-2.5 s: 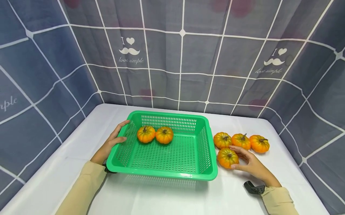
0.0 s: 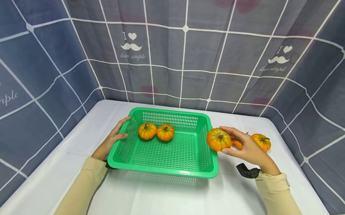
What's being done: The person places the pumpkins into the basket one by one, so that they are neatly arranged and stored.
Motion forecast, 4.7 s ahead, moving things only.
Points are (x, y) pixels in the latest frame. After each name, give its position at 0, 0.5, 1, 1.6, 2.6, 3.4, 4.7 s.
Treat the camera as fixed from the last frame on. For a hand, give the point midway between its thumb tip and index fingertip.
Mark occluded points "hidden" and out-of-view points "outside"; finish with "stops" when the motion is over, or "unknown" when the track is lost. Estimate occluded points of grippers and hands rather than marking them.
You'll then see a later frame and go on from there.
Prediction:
small orange pumpkin: (219, 140) (211, 136) (205, 133) (198, 131) (186, 128) (185, 129) (183, 134)
right hand: (221, 140) (213, 135) (206, 133) (199, 131) (186, 127) (184, 128) (185, 134)

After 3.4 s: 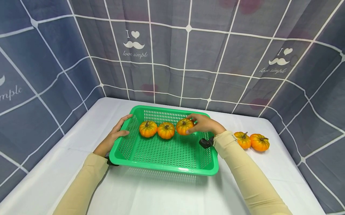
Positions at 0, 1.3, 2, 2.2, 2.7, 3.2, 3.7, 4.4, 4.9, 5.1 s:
right hand: (185, 126) (185, 133) (185, 129) (187, 126) (195, 126) (209, 126) (223, 128) (243, 128) (252, 129) (256, 129)

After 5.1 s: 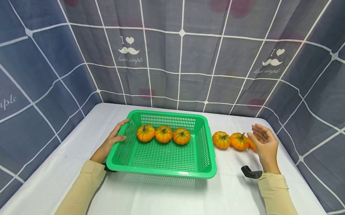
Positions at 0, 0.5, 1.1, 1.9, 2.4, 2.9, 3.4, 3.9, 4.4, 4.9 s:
small orange pumpkin: (254, 144) (254, 144) (254, 144) (257, 143) (258, 143) (260, 139) (259, 136) (256, 132) (250, 130) (242, 129)
right hand: (252, 130) (265, 132) (266, 137) (263, 142) (262, 143) (264, 140) (264, 137) (261, 133) (254, 129) (245, 129)

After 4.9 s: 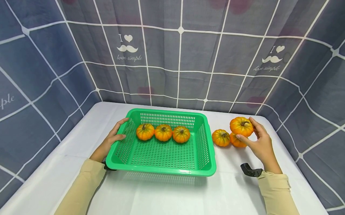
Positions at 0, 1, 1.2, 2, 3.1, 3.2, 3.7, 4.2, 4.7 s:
small orange pumpkin: (241, 127) (225, 129) (222, 129) (209, 128) (184, 134) (182, 136) (173, 141) (165, 142) (157, 143)
right hand: (245, 127) (228, 128) (224, 129) (210, 128) (185, 134) (183, 135) (172, 141) (165, 141) (157, 142)

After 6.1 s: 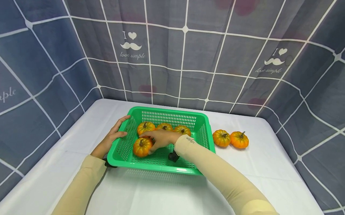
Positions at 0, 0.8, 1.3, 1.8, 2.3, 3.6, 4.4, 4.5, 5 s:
right hand: (142, 146) (139, 144) (143, 143) (154, 137) (162, 134) (191, 131) (220, 127) (223, 126) (231, 128)

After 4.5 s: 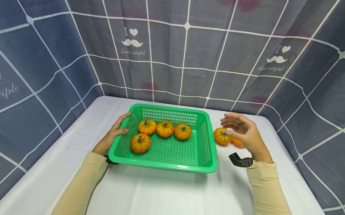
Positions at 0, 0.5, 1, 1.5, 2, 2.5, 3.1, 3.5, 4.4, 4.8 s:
small orange pumpkin: (238, 142) (238, 142) (238, 142) (238, 142) (238, 142) (238, 142) (241, 137) (242, 137) (243, 131) (245, 127)
right hand: (225, 125) (233, 126) (239, 126) (247, 125) (252, 130) (248, 134) (243, 137) (244, 137) (247, 131) (247, 128)

